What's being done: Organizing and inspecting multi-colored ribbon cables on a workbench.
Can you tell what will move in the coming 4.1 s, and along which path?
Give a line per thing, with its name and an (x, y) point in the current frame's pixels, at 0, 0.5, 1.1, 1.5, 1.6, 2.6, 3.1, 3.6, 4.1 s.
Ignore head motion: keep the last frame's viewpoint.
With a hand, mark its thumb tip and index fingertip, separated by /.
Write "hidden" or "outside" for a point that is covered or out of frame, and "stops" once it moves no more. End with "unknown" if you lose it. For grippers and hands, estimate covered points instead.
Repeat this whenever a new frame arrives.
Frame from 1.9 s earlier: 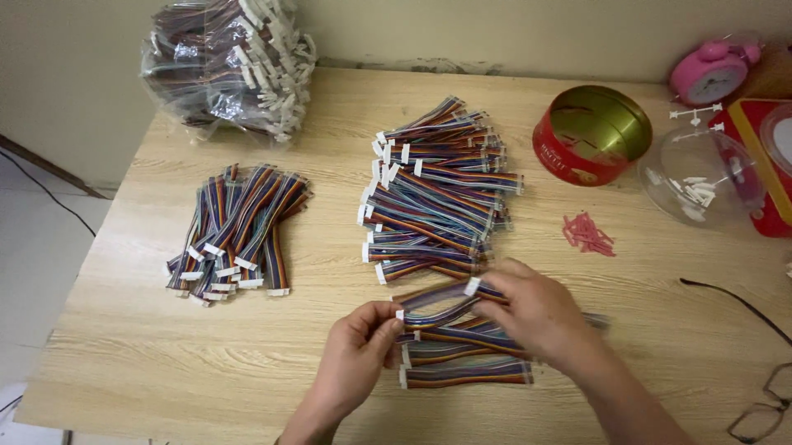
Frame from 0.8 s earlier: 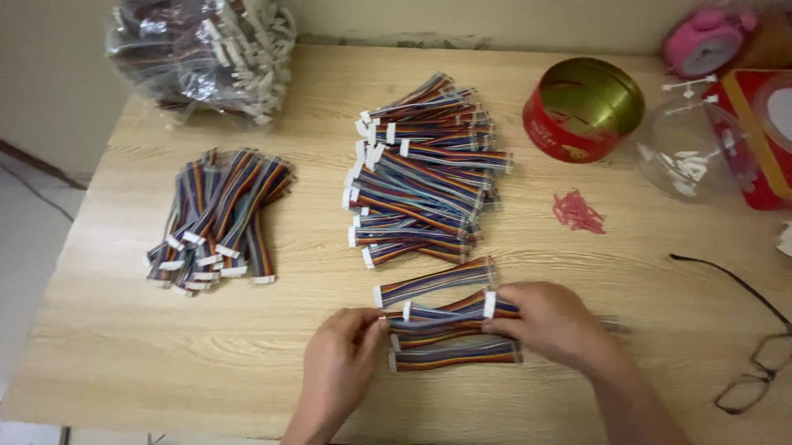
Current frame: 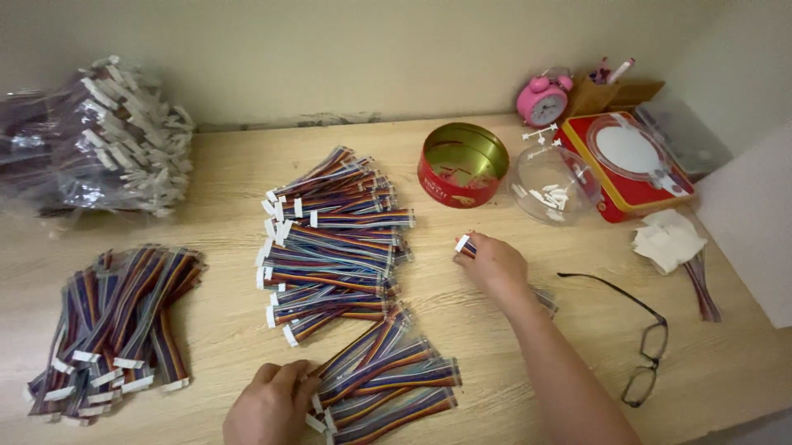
rainbow ribbon cable with thick white connector: (501, 272) (504, 279) (489, 289) (476, 279) (476, 279) (468, 275) (474, 286) (489, 298) (495, 322)
small bunch of rainbow ribbon cables: (390, 396) (390, 396) (398, 387) (391, 413) (385, 416) (107, 322) stops
rainbow ribbon cable: hidden hidden hidden hidden hidden (371, 389) (364, 400) (65, 292) (114, 290)
left hand: (314, 378)/(308, 362) (308, 369)/(298, 365) (372, 437)/(351, 370) (350, 429)/(345, 390) (340, 427)/(336, 389) (118, 327)/(52, 336) outside/(308, 430) (54, 312)/(53, 325) (280, 368)/(259, 360)
right hand: (455, 257)/(467, 240) (462, 265)/(476, 253) (434, 273)/(461, 262) (451, 276)/(466, 255) (451, 281)/(467, 279) (449, 275)/(465, 252) (447, 284)/(460, 271) (449, 284)/(465, 268) (458, 315)/(457, 300)

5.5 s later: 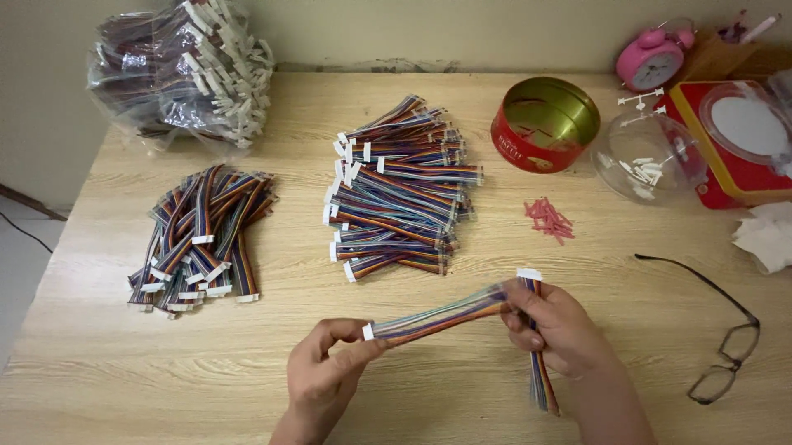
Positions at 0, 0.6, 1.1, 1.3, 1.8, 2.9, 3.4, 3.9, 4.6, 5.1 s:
rainbow ribbon cable with thick white connector: (536, 342) (568, 321) (569, 356) (534, 367) (494, 368) (477, 358) (486, 352) (475, 371) (486, 370) (486, 373)
rainbow ribbon cable: (439, 316) (456, 311) (419, 313) (431, 320) (448, 338) (486, 366) (485, 365) (484, 355) (468, 332) (480, 328)
left hand: (375, 347)/(383, 343) (385, 322)/(384, 305) (363, 323)/(371, 312) (376, 328)/(381, 319) (405, 345)/(405, 326) (420, 355)/(431, 364) (417, 351)/(430, 359) (414, 351)/(425, 364) (412, 355)/(415, 342) (411, 356)/(417, 341)
right hand: (514, 285)/(508, 301) (529, 304)/(525, 311) (545, 312)/(529, 297) (505, 325)/(498, 319) (467, 319)/(452, 313) (435, 347)/(430, 343) (442, 340)/(440, 337) (438, 380)/(423, 342) (431, 377)/(430, 334) (436, 389)/(417, 345)

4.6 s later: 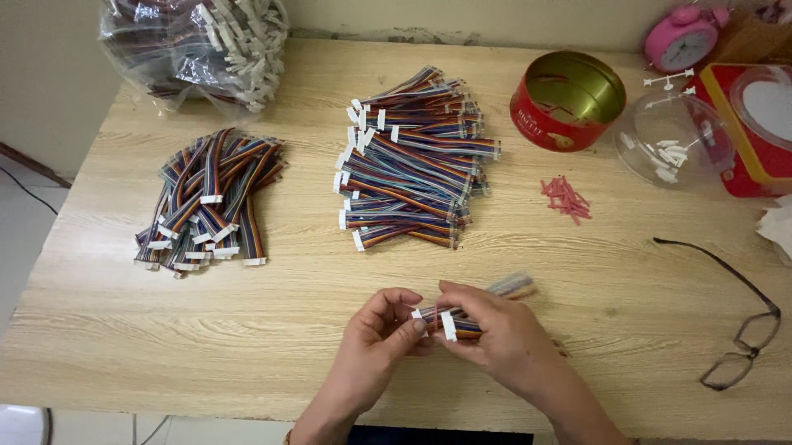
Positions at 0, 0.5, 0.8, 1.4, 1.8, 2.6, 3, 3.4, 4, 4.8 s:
rainbow ribbon cable with thick white connector: (495, 336) (494, 340) (471, 352) (483, 349) (473, 360) (464, 352) (464, 351) (473, 346) (473, 337) (504, 335)
rainbow ribbon cable: (476, 303) (488, 299) (486, 316) (501, 309) (495, 325) (480, 320) (481, 316) (476, 315) (477, 307) (471, 301)
small pink plastic clip: (436, 318) hidden hidden hidden hidden hidden hidden (419, 331) (410, 318) hidden
left hand: (420, 320)/(423, 308) (419, 321)/(425, 307) (413, 317)/(412, 296) (415, 319)/(416, 300) (413, 328)/(399, 293) (412, 321)/(390, 294) (408, 321)/(385, 294) (406, 315)/(391, 286) (398, 308)/(396, 290) (408, 323)/(410, 301)
right hand: (439, 341)/(440, 299) (443, 354)/(427, 309) (434, 351)/(418, 304) (446, 350)/(423, 304) (439, 350)/(420, 312) (432, 355)/(410, 306) (436, 354)/(410, 307) (423, 347)/(414, 313) (418, 357)/(425, 285) (422, 335)/(444, 332)

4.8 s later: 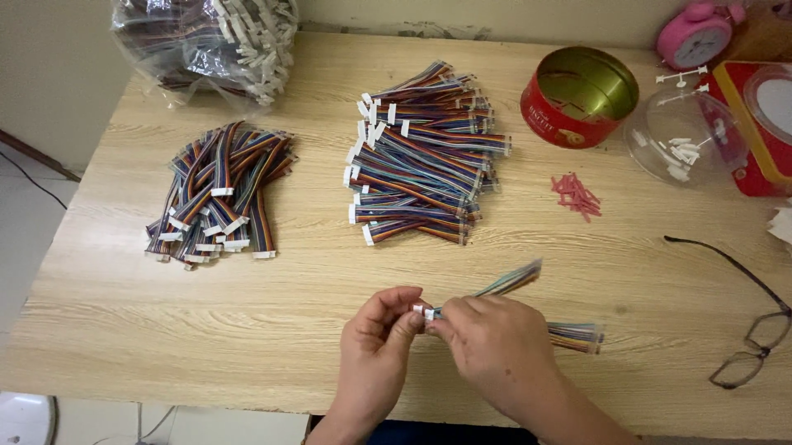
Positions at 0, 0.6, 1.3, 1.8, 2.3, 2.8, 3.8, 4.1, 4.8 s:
rainbow ribbon cable with thick white connector: (514, 328) (509, 330) (498, 323) (559, 309) (545, 308) (611, 248) (600, 207) (618, 210) (536, 315)
rainbow ribbon cable: (480, 294) (467, 311) (461, 308) (452, 306) (440, 310) (428, 296) stops
rainbow ribbon cable: hidden hidden hidden hidden hidden hidden (404, 244) (419, 264) (440, 281)
left hand: (417, 316)/(419, 294) (418, 323)/(425, 312) (414, 313)/(420, 302) (390, 299)/(397, 288) (374, 300)/(374, 288) (357, 214)/(334, 206) (356, 268)/(353, 264) (367, 283)/(363, 278) (380, 288)/(390, 291)
right hand: (431, 327)/(453, 324) (434, 336)/(452, 337) (431, 322)/(443, 322) (482, 316)/(493, 266) (490, 315)/(504, 319) (578, 230)/(586, 226) (566, 194)/(579, 198) (578, 199)/(585, 199) (501, 289)/(494, 266)

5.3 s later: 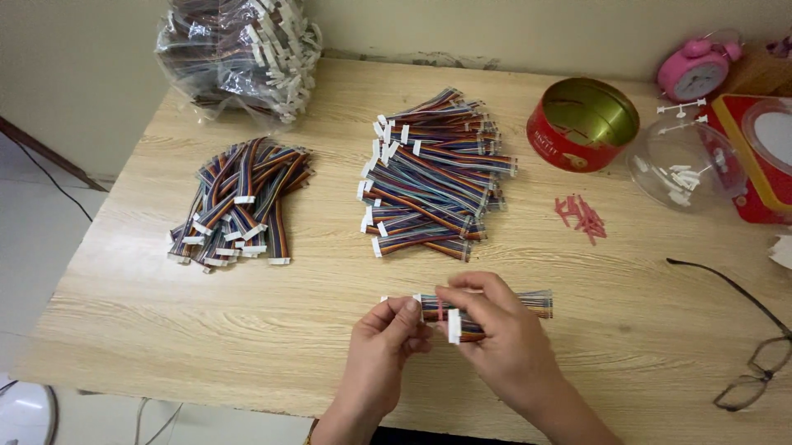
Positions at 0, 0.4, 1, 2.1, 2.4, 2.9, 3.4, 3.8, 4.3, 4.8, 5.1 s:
rainbow ribbon cable with thick white connector: (495, 331) (499, 336) (489, 350) (493, 353) (485, 350) (489, 344) (488, 337) (498, 327) (526, 332) (519, 326) (510, 326)
rainbow ribbon cable: (485, 305) (489, 309) (492, 314) (514, 319) (509, 319) (502, 310) (505, 310) (499, 307) (495, 305) (476, 304) (465, 301)
left hand: (411, 301)/(422, 307) (429, 317)/(436, 315) (429, 321)/(436, 325) (435, 324)/(440, 318) (430, 316)/(429, 307) (431, 315)/(435, 307) (437, 312)/(439, 305) (428, 309)/(437, 301) (425, 312)/(434, 302) (430, 326)/(438, 317) (429, 329)/(438, 320)
right hand: (453, 335)/(440, 290) (462, 338)/(427, 298) (438, 343)/(430, 311) (456, 353)/(436, 307) (460, 349)/(439, 310) (452, 345)/(432, 302) (460, 340)/(440, 297) (447, 341)/(447, 280) (457, 325)/(473, 323) (443, 330)/(461, 333) (443, 332)/(463, 334)

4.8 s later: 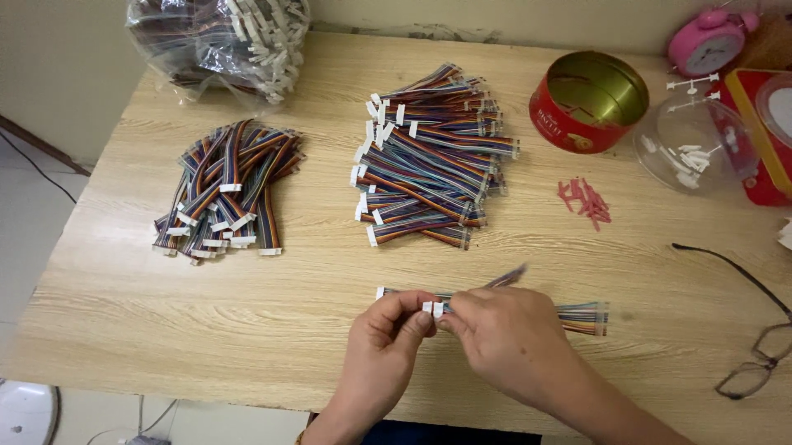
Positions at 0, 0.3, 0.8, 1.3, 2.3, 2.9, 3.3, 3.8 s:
rainbow ribbon cable with thick white connector: (522, 315) (512, 314) (582, 292) (637, 248) (612, 214) (538, 301) (505, 302) (477, 322)
rainbow ribbon cable: (478, 292) (465, 288) (458, 304) (458, 304) (458, 304) (458, 304) hidden hidden
rainbow ribbon cable: hidden hidden hidden (405, 179) (384, 219) (427, 250) (479, 264) (488, 286)
left hand: (429, 315)/(437, 305) (428, 317)/(437, 308) (396, 293)/(387, 273) (365, 156)/(347, 151) (338, 190)/(338, 196) (374, 249)/(384, 250) (413, 278)/(418, 269) (425, 288)/(417, 265)
right hand: (443, 319)/(461, 322) (443, 322)/(464, 323) (516, 286)/(532, 275) (599, 232)/(609, 228) (584, 199)/(597, 200) (508, 265)/(498, 259) (461, 306)/(443, 264) (435, 327)/(430, 277)

